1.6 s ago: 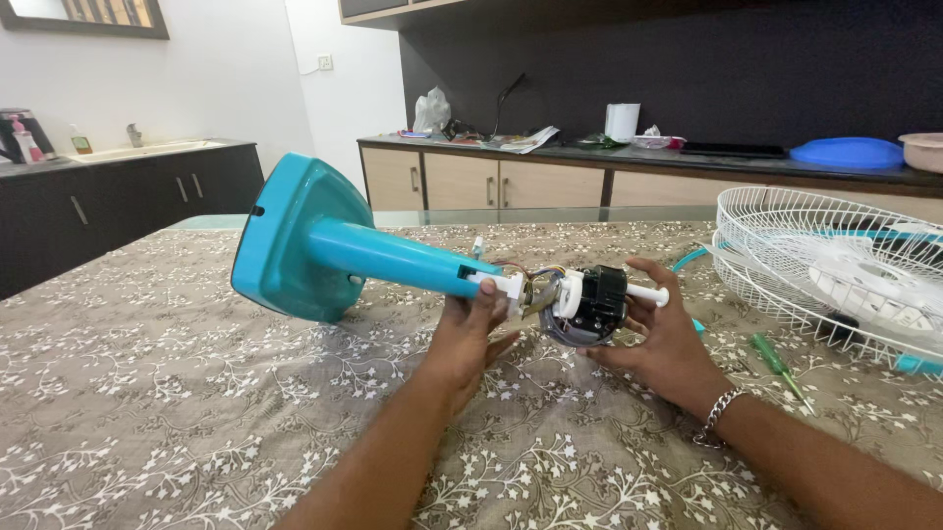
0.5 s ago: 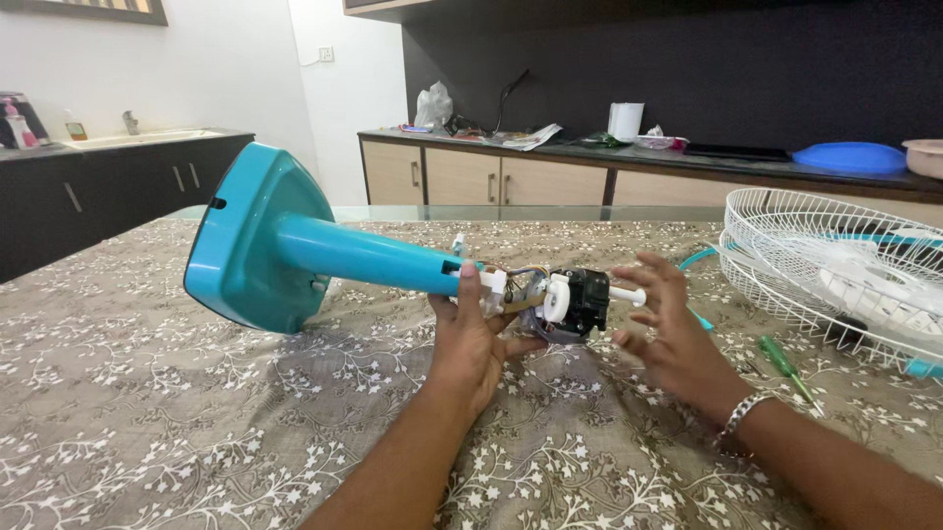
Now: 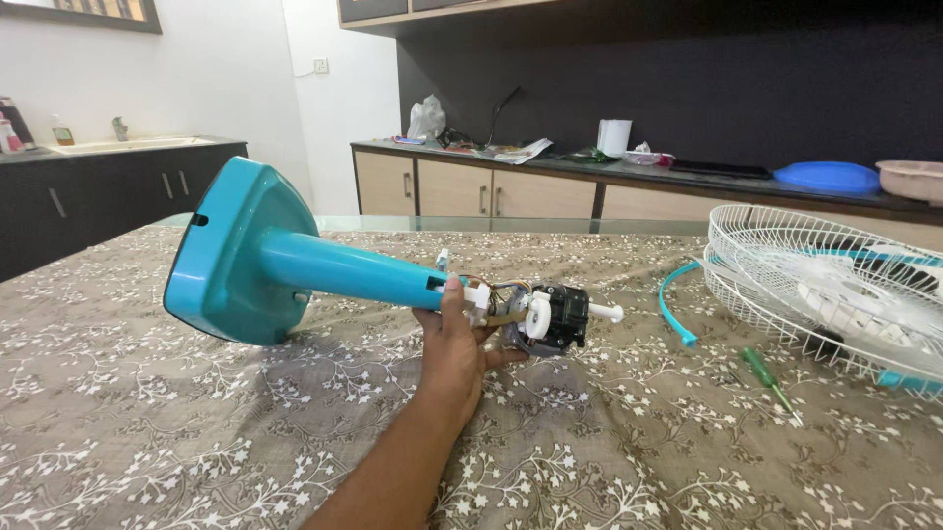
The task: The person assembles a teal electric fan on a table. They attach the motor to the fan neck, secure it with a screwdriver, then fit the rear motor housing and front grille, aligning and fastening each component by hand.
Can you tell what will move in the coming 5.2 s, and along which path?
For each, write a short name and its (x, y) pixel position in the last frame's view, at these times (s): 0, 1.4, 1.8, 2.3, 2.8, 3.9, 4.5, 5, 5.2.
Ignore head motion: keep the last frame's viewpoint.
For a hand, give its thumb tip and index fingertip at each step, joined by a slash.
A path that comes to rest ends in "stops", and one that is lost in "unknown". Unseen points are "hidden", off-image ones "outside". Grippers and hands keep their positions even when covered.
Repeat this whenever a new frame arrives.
teal fan stand with motor: (342, 271) (303, 287) (291, 288) (293, 289) (299, 276) (314, 295) (299, 298) (301, 289) (300, 278)
white rear motor housing: hidden (671, 334) (697, 343) (592, 338) (552, 342) (531, 315) (536, 314) (534, 324) (539, 328)
small white oscillation knob: (606, 312) (575, 311) (568, 305) hidden hidden hidden hidden hidden hidden
left hand: (451, 281)/(451, 281) (432, 279)/(441, 279) (419, 279)/(430, 276) (438, 281)/(429, 284) (433, 291)/(432, 281) (381, 284)/(441, 280) (392, 285)/(432, 268) (394, 285)/(432, 281) (399, 283)/(424, 272)
right hand: (818, 260)/(873, 259) (755, 328)/(698, 346) (780, 325)/(719, 362) (687, 300)/(611, 373) (632, 313)/(554, 361) (568, 335)/(575, 305) (591, 325)/(556, 333) (602, 312)/(540, 344) (607, 310)/(541, 341)

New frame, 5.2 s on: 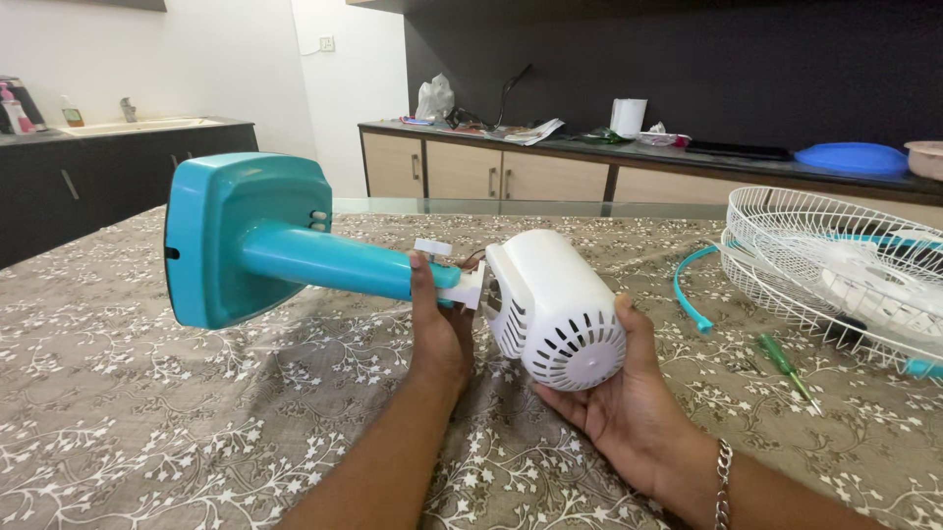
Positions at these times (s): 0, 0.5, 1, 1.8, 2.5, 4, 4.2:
teal fan stand with motor: (309, 256) (300, 259) (302, 287) (315, 274) (284, 283) (287, 290) (302, 290)
white rear motor housing: (554, 309) (548, 307) (537, 301) (557, 259) (550, 275) (612, 236) (610, 248)
left hand: (410, 263)/(435, 252) (394, 262)/(466, 254) (407, 273)/(439, 265) (410, 241)/(439, 250) (323, 261)/(395, 238) (491, 196)/(502, 184) (509, 212)/(517, 186)
right hand: (626, 291)/(555, 323) (621, 294)/(551, 327) (604, 302)/(558, 310) (611, 289)/(620, 245) (573, 356)/(622, 270) (672, 286)/(674, 220) (674, 283)/(669, 238)

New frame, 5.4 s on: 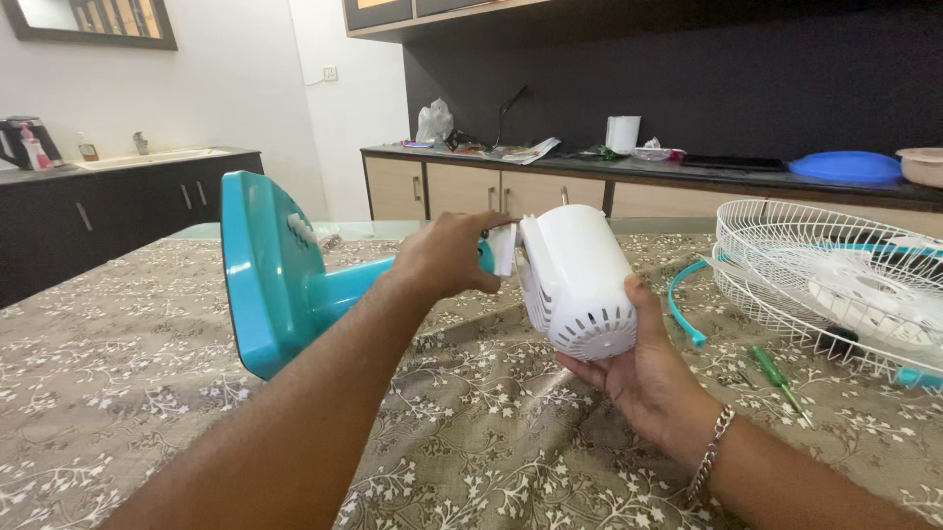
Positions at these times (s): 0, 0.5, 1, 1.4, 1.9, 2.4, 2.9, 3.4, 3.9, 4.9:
teal fan stand with motor: (336, 294) (307, 306) (268, 306) (268, 311) (247, 307) (304, 310) (323, 315) (340, 310) (345, 295) (318, 324)
white rear motor housing: (579, 281) (576, 276) (560, 246) (570, 241) (549, 240) (570, 262) (582, 302) (570, 324) (576, 321) (602, 340)
small white oscillation knob: hidden hidden hidden hidden (623, 256) (632, 318) (616, 359) (598, 382) (604, 384) hidden
left hand: (494, 293)/(508, 220) (483, 295)/(496, 226) (469, 273)/(475, 203) (471, 274)/(479, 207) (464, 265)/(464, 193) (482, 292)/(495, 215) (489, 297)/(514, 235) (485, 325)/(511, 279) (462, 335)/(482, 253) (436, 337)/(491, 294)
right hand: (630, 274)/(595, 288) (621, 291)/(590, 286) (598, 268)/(614, 234) (610, 261)/(624, 239) (578, 275)/(613, 217) (582, 303)/(567, 283) (625, 303)/(624, 245) (590, 359)/(647, 256) (590, 340)/(660, 250) (631, 398)/(640, 233)

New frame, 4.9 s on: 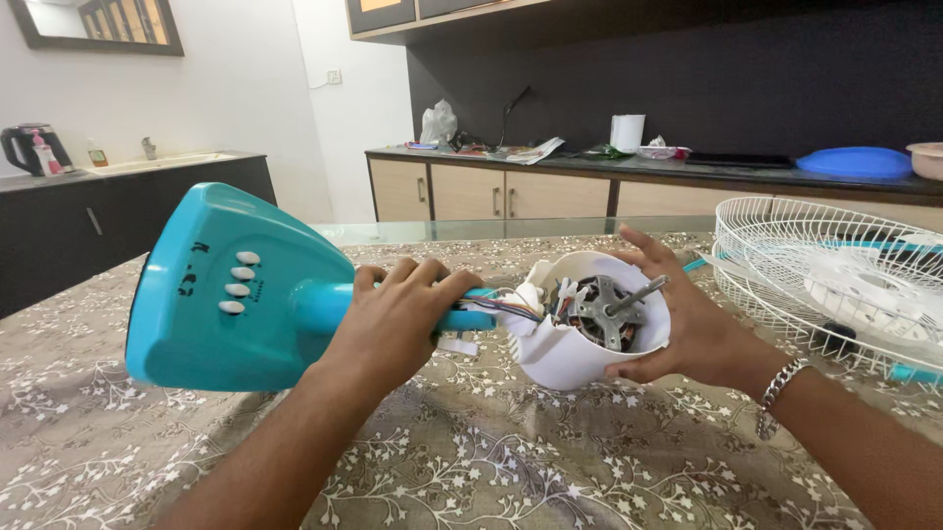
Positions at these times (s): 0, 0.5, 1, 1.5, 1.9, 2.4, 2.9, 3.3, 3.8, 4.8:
teal fan stand with motor: (317, 306) (290, 295) (306, 321) (313, 313) (317, 308) (324, 315) (306, 322) (339, 263) (342, 272) (347, 276)
white rear motor housing: (584, 327) (588, 322) (597, 328) (588, 318) (587, 328) (579, 330) (574, 297) (587, 324) (578, 336) (602, 314)
left hand: (427, 321)/(479, 281) (473, 392)/(504, 287) (520, 383)/(487, 323) (526, 375)/(484, 309) (521, 380)/(479, 318) (524, 394)/(482, 321) (531, 351)/(467, 301) (491, 359)/(472, 288) (480, 364)/(475, 291) (499, 348)/(500, 276)
right hand: (609, 381)/(622, 225) (614, 383)/(635, 228) (607, 402)/(614, 256) (596, 390)/(620, 236) (604, 401)/(597, 266) (600, 389)/(601, 279) (601, 376)/(635, 241) (641, 228)/(595, 258) (622, 256)/(562, 289) (662, 255)/(610, 251)

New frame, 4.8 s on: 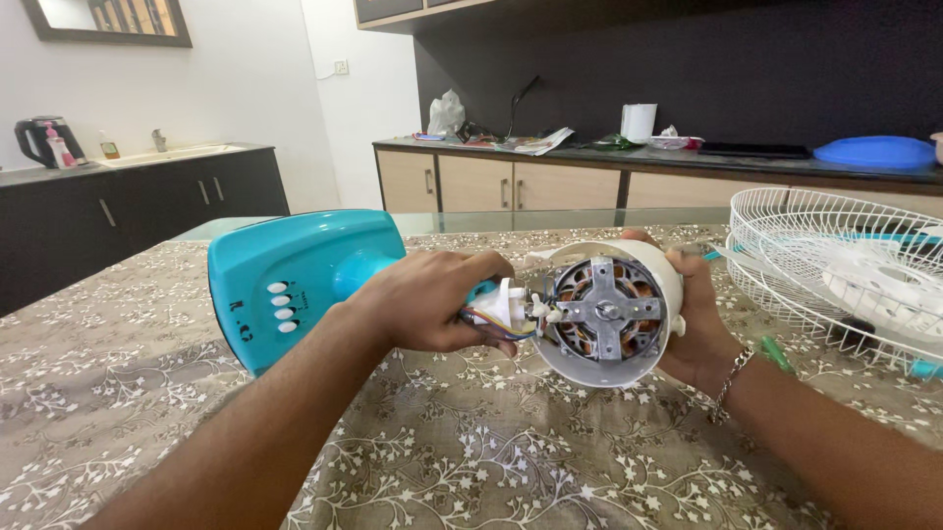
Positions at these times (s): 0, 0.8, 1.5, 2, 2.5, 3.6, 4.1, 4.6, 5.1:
teal fan stand with motor: (357, 274) (346, 269) (334, 267) (327, 269) (323, 272) (364, 289) (366, 291) (375, 297) (376, 299)
white rear motor housing: (611, 312) (602, 303) (589, 269) (599, 267) (684, 244) (884, 249) (925, 264) hidden hidden
small white oscillation knob: (676, 325) hidden hidden hidden (621, 272) (608, 350) stops
left hand: (508, 346)/(509, 274) (494, 331)/(487, 266) (491, 308)/(479, 247) (486, 306)/(476, 241) (482, 310)/(460, 248) (485, 417)/(490, 326) (549, 322)/(509, 308) (569, 321)/(522, 331) (563, 319)/(523, 341)
right hand: (672, 253)/(619, 248) (658, 254)/(607, 262) (675, 264)/(588, 266) (679, 273)/(606, 254) (742, 223)/(717, 214) (870, 212)/(912, 206) (606, 374)/(600, 343) (608, 357)/(604, 347) (610, 361)/(605, 352)

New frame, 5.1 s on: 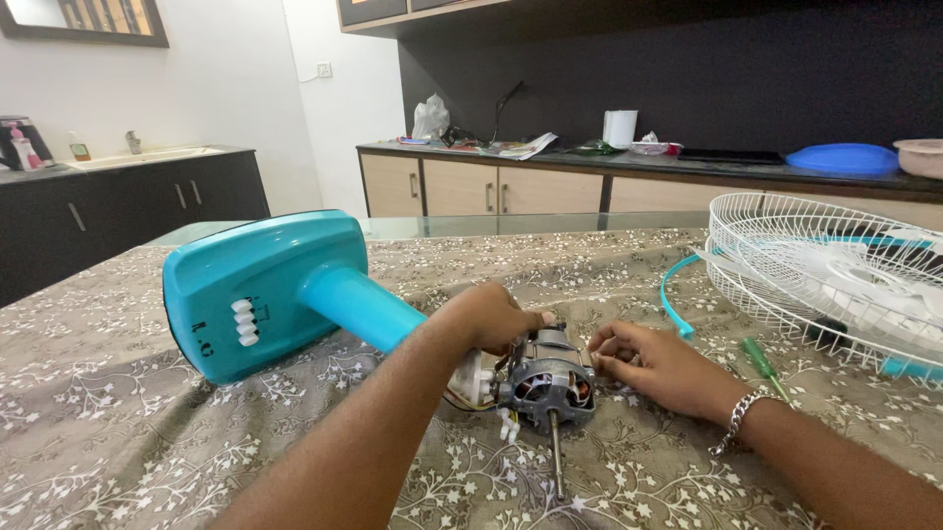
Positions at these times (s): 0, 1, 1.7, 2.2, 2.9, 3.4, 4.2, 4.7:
small white oscillation knob: (592, 355) hidden (599, 308) (592, 311) (593, 345) (587, 345) hidden hidden
left hand: (551, 321)/(510, 345) (605, 343)/(534, 320) (577, 296)/(563, 275) (554, 284)/(563, 284) (574, 326)/(563, 326) (572, 323)/(560, 337) (557, 286)/(542, 273) (500, 473)/(528, 357)
right hand: (599, 364)/(593, 354) (599, 367)/(588, 346) (621, 319)/(636, 291) (622, 318)/(639, 302) (608, 355)/(603, 341) (606, 354)/(599, 350) (686, 288)/(691, 292) (851, 278)/(854, 262)

